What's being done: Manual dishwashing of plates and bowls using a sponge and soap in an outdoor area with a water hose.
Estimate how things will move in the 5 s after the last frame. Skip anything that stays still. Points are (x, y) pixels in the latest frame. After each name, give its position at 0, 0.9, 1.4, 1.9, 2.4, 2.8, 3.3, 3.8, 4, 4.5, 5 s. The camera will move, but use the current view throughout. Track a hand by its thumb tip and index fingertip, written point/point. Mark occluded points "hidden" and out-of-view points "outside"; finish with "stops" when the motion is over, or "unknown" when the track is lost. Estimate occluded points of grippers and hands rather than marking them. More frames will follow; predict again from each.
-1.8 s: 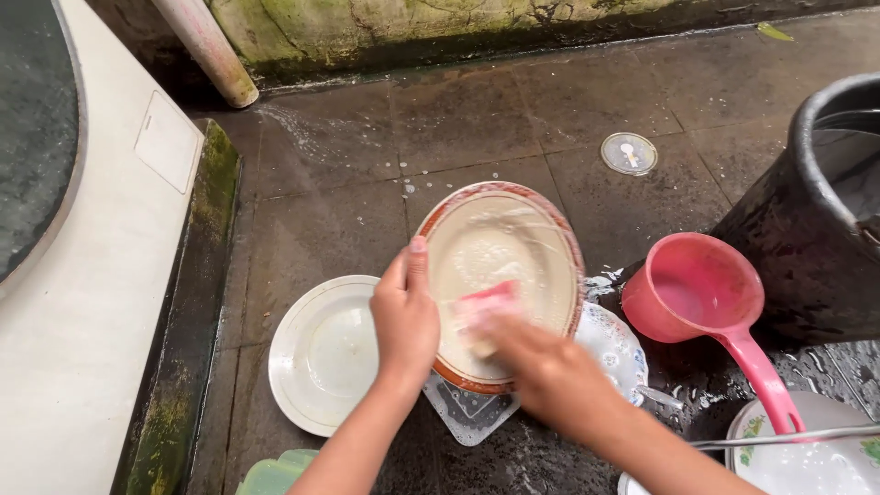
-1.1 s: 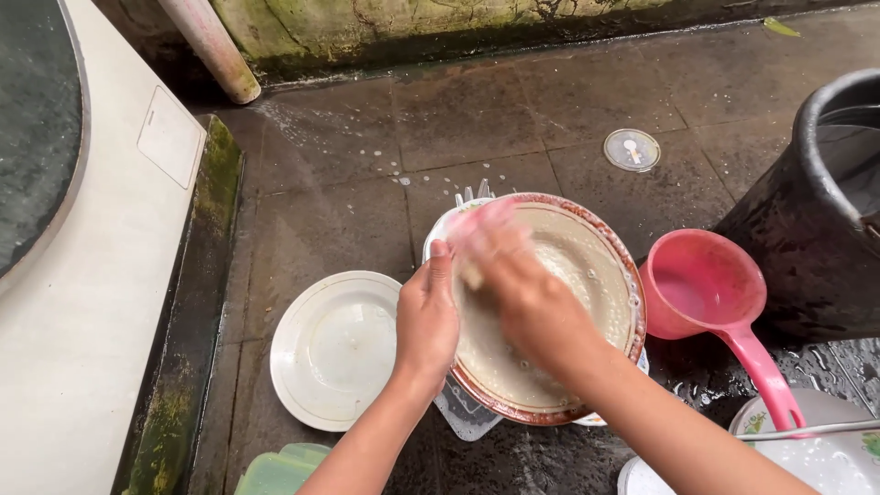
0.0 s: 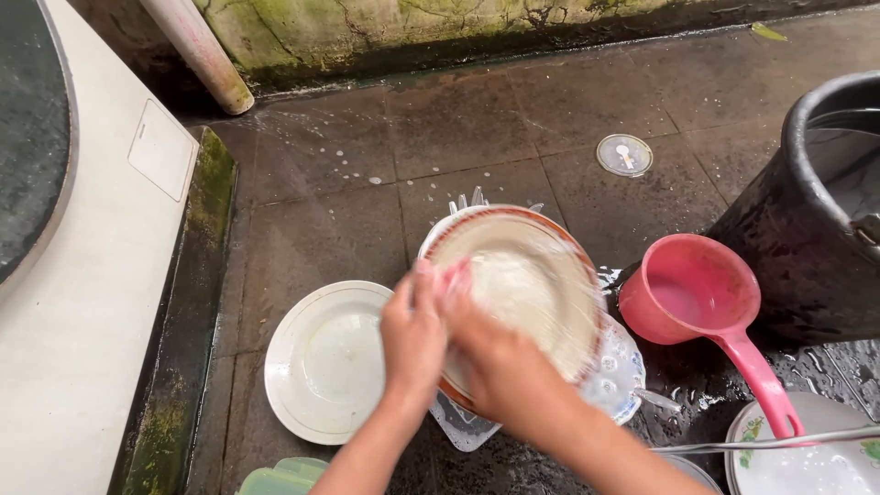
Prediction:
beige plate with brown rim: (510, 309) (512, 288) (508, 323) (507, 326) (448, 246) (458, 242) (473, 208) (476, 221) (503, 210) (535, 305) (522, 250)
pink and yellow sponge: (454, 282) (459, 244) (475, 199) (535, 229) (508, 311) (573, 228) (561, 267) (513, 316) (556, 293) (623, 299) (610, 215)
left hand: (423, 264)/(447, 272) (426, 235)/(454, 250) (459, 254)/(470, 265) (469, 265)/(464, 247) (388, 271)/(381, 254) (407, 227)/(389, 203) (417, 262)/(380, 230) (426, 252)/(374, 255) (483, 288)/(437, 262) (519, 310)/(451, 336) (503, 217)/(454, 296)
right hand: (448, 353)/(429, 289) (465, 321)/(441, 247) (560, 271)/(465, 205) (519, 230)/(543, 217) (499, 277)/(505, 296) (527, 212)/(563, 218) (544, 233)/(558, 252) (500, 282)/(499, 301) (547, 258)/(556, 270) (582, 275)/(577, 278) (628, 203)/(601, 211)

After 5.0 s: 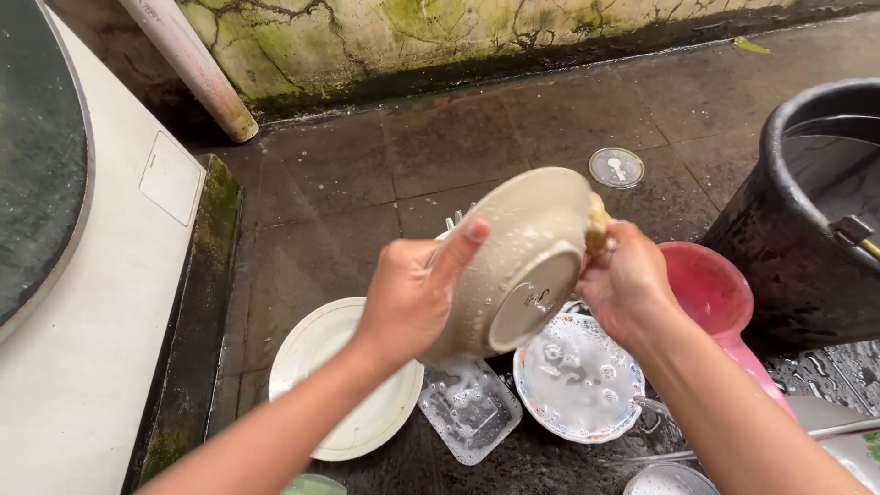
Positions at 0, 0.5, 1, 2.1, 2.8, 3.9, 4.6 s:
beige plate with brown rim: (509, 264) (507, 335) (520, 341) (474, 284) (451, 294) (491, 322) (464, 317)
pink and yellow sponge: (595, 228) (491, 233) (481, 252) (439, 338) (487, 308) (543, 232) (550, 294)
left hand: (483, 233)/(441, 308) (441, 252)/(425, 318) (443, 268)/(430, 336) (379, 245)/(427, 261) (376, 260)/(406, 273) (443, 278)/(423, 339) (374, 274)/(420, 289)
right hand: (612, 216)/(588, 224) (514, 269)/(483, 236) (501, 251)/(487, 262) (472, 375)/(425, 351) (514, 321)/(483, 310) (550, 241)/(538, 214) (557, 318)/(549, 280)

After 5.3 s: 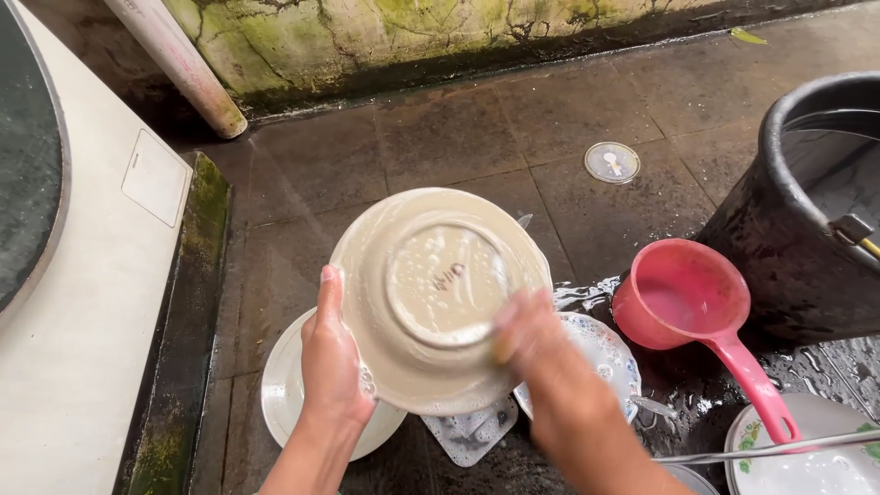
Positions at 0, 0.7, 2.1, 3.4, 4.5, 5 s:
beige plate with brown rim: (441, 300) (629, 366) outside outside (793, 482) (793, 482)
pink and yellow sponge: (509, 337) hidden outside outside outside (582, 491)
left hand: (330, 271)/(364, 266) (538, 434)/(504, 287) (755, 437)/(717, 417) (772, 448)/(728, 431) (577, 492)/outside (450, 387)/(459, 392)
right hand: (541, 360)/(501, 327) (687, 326)/(653, 274) outside outside outside outside

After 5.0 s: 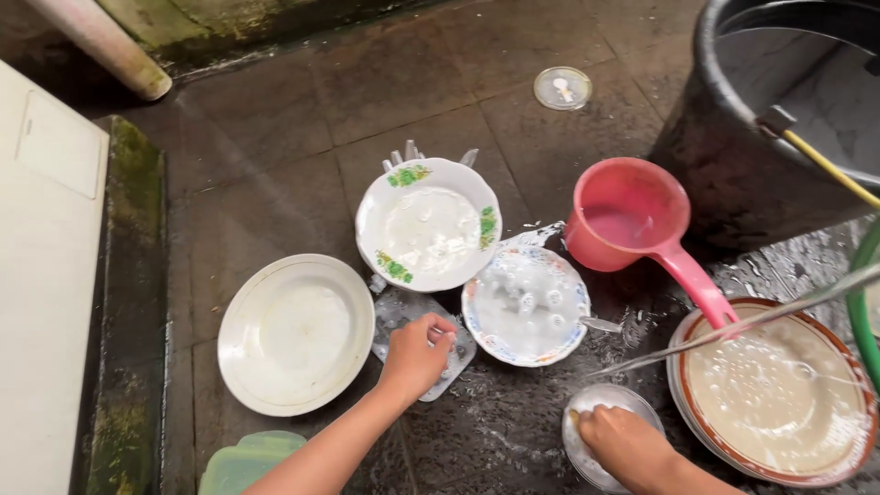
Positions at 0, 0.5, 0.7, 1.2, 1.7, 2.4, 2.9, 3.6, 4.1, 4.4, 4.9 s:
pink and yellow sponge: (583, 419) (602, 427) (612, 431) (612, 431) (612, 431) hidden hidden (601, 432) (610, 438) (606, 424) (536, 332)
white plate with green flowers: (428, 224) (436, 220) (436, 225) (443, 231) (468, 236) (654, 368) (694, 359) (453, 255) (437, 273) (429, 270) (424, 271)
left hand: (446, 334)/(456, 337) (387, 255)/(369, 254) (396, 253)/(358, 252) (412, 262)/(374, 257) (427, 273)/(394, 258) (533, 293)/(556, 311) (543, 316)/(574, 305) (364, 253)/(387, 253) (337, 262)/(367, 260) (325, 262)/(359, 262) (316, 267)/(318, 260)
right hand: (601, 437)/(583, 424) (579, 397)/(572, 401) (484, 303)/(489, 285) (540, 409)/(534, 395) (654, 420)/(647, 421) (733, 359)/(704, 345) (773, 379)/(796, 353) (618, 467)/(594, 434) (618, 453)/(606, 423) (624, 449)/(613, 444) (621, 459)/(634, 452)

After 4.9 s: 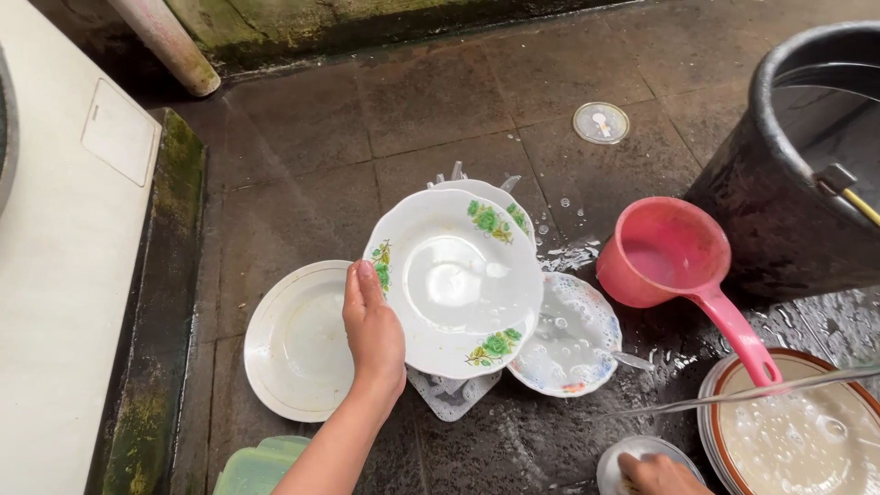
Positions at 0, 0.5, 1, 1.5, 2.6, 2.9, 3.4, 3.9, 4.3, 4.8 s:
pink and yellow sponge: (561, 352) (478, 196) (415, 220) (462, 192) (494, 235) (508, 206) (441, 231) (500, 214) (452, 243) (428, 249)
white plate with green flowers: (452, 282) (441, 248) (476, 266) (486, 275) (474, 281) (485, 285) (508, 292) (501, 293) (502, 294) (495, 280)
left hand: (361, 269)/(355, 262) (355, 230)/(376, 213) (374, 233)/(402, 220) (393, 234)/(417, 223) (375, 240)/(414, 253) (382, 241)/(411, 232) (402, 241)/(442, 249) (396, 239)/(437, 249) (395, 239)/(409, 231) (388, 223)/(407, 210)
right hand: (625, 486)/(638, 479) (468, 207)/(477, 184) (433, 240)/(427, 234) (455, 216)/(475, 193) (495, 234)/(507, 242) (496, 214)/(534, 227) (446, 229)/(463, 231) (499, 217)/(513, 207) (455, 283)/(440, 235) (451, 268)/(429, 255)

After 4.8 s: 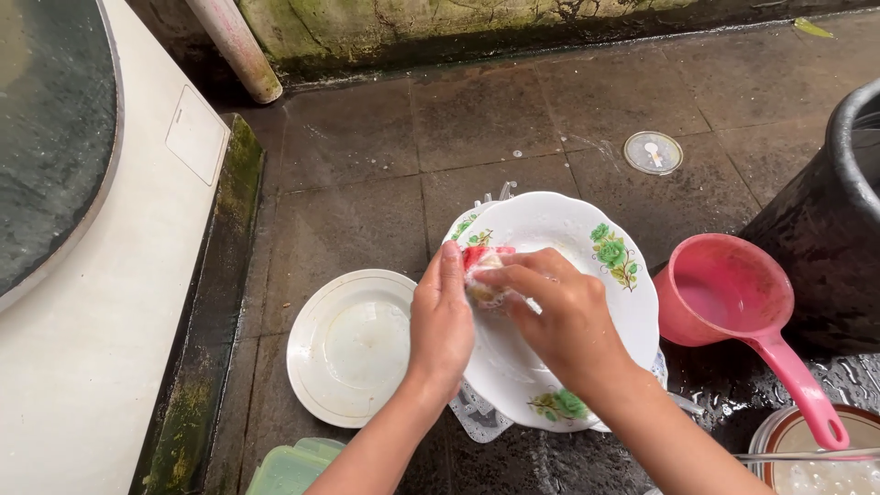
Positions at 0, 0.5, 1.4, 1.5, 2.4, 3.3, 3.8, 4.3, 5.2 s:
pink and yellow sponge: (485, 274) (484, 232) (458, 233) (446, 258) (452, 282) (470, 327) (496, 198) (530, 210) (509, 244)
white plate with green flowers: (553, 311) (558, 304) (531, 277) (530, 270) (512, 253) (498, 249) (544, 270) (522, 289) (523, 293)
left hand: (453, 246)/(467, 233) (444, 237)/(468, 222) (425, 219)/(435, 213) (417, 217)/(442, 212) (411, 221)/(434, 205) (415, 213)/(418, 202) (450, 226)/(475, 226) (472, 238)/(483, 223) (461, 236)/(468, 223)
right hand: (506, 294)/(487, 280) (507, 248)/(483, 234) (488, 251)/(454, 247) (465, 283)/(436, 265) (471, 333)/(423, 303) (521, 349)/(466, 339) (514, 248)/(478, 210) (541, 251)/(515, 227) (542, 247)/(513, 248)

